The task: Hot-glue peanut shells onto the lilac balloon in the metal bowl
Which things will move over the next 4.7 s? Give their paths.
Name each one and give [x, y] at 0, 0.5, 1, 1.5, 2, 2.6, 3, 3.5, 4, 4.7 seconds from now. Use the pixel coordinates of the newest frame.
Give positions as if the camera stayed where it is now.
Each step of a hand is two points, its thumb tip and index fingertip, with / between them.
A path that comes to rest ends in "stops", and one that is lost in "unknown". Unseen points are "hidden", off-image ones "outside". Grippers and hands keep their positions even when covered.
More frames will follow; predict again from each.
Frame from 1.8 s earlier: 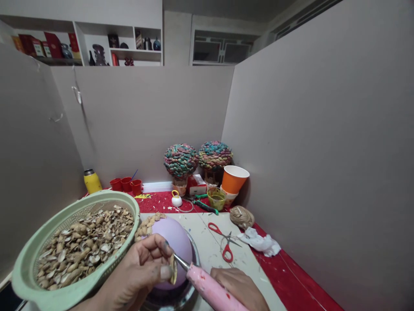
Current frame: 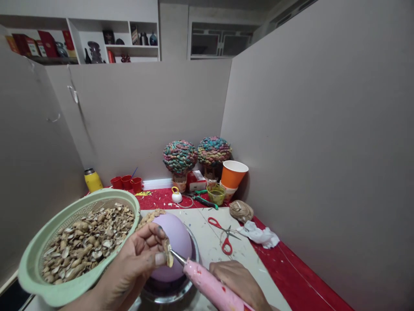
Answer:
pink hot glue gun: [212, 288] [211, 286] [210, 288] [203, 287] [214, 290] [213, 291] [213, 292] [212, 293] [207, 289] [212, 294]
peanut shell: [168, 254] [167, 250] [165, 248] [164, 247] [169, 255] [171, 258] [169, 255] [167, 249] [165, 245] [164, 243]
left hand: [169, 255]/[165, 238] [166, 249]/[162, 233] [165, 250]/[160, 234] [163, 247]/[158, 232] [169, 256]/[163, 238] [172, 258]/[165, 241] [172, 256]/[164, 237] [167, 249]/[160, 233] [166, 244]/[158, 230] [166, 244]/[156, 230]
right hand: [204, 310]/[213, 305] [206, 309]/[213, 305] [213, 309]/[220, 306] [207, 292]/[211, 302] [210, 301]/[215, 307] outside/[215, 305] outside/[213, 305] outside outside/[218, 306] [201, 309]/[204, 301]

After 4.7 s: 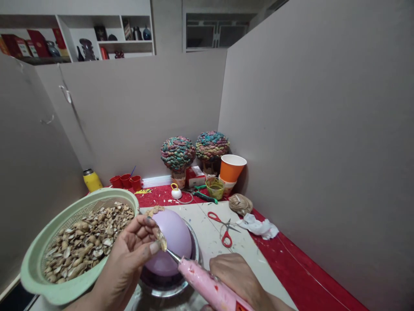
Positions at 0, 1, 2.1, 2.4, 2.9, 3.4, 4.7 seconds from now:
pink hot glue gun: [210, 288] [225, 246] [217, 245] stops
lilac balloon: [168, 240] [168, 240] [171, 250] [170, 251] [171, 252] [172, 252] [175, 254]
peanut shell: [161, 240] [62, 234] [142, 236] [151, 235] hidden hidden [159, 231]
left hand: [163, 241]/[154, 227] [54, 238]/[48, 208] [144, 236]/[135, 226] [148, 239]/[150, 234] [153, 237]/[158, 240] [154, 240]/[163, 237] [153, 237]/[159, 217]
right hand: [199, 303]/[203, 295] [237, 254]/[233, 241] [166, 252]/[154, 200] [165, 250]/[155, 200] [165, 256]/[155, 201] [167, 257]/[156, 203] [176, 240]/[165, 234]

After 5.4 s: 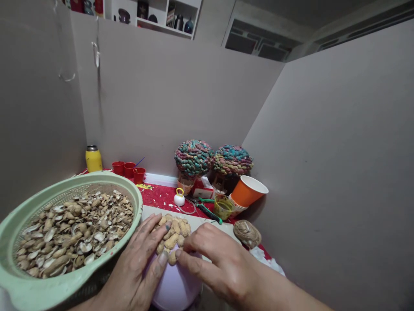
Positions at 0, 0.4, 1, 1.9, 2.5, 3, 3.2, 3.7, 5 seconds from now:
lilac balloon: [175, 273] [174, 273] [173, 273] [174, 273] [171, 271] [170, 269] [168, 267] [173, 273] [174, 269]
left hand: [160, 253]/[168, 227] [160, 253]/[167, 226] [155, 259]/[165, 228] [157, 262]/[164, 231] [159, 258]/[165, 229] [161, 254]/[157, 219] [162, 256]/[157, 219] [160, 273]/[154, 227] [165, 288]/[154, 236]
right hand: [186, 258]/[179, 261] [184, 261]/[175, 259] [186, 282]/[173, 274] [184, 265]/[184, 215] [178, 258]/[177, 213] [210, 262]/[205, 226] [234, 279]/[221, 245] [202, 295]/[203, 242] [217, 276]/[206, 275]

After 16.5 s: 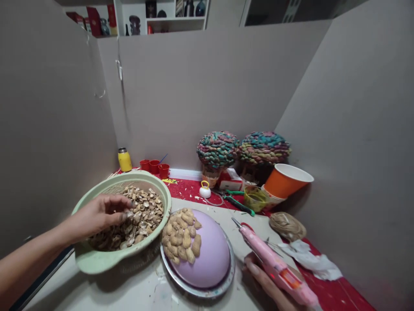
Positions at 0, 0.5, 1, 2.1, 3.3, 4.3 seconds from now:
peanut shell: [129, 213] hidden hidden [188, 252] [193, 231] [188, 247]
left hand: [130, 219]/[133, 214] [187, 250]/[197, 257] [194, 252]/[205, 254] [183, 247]/[191, 249] [189, 247]/[200, 240] [183, 248]/[191, 246]

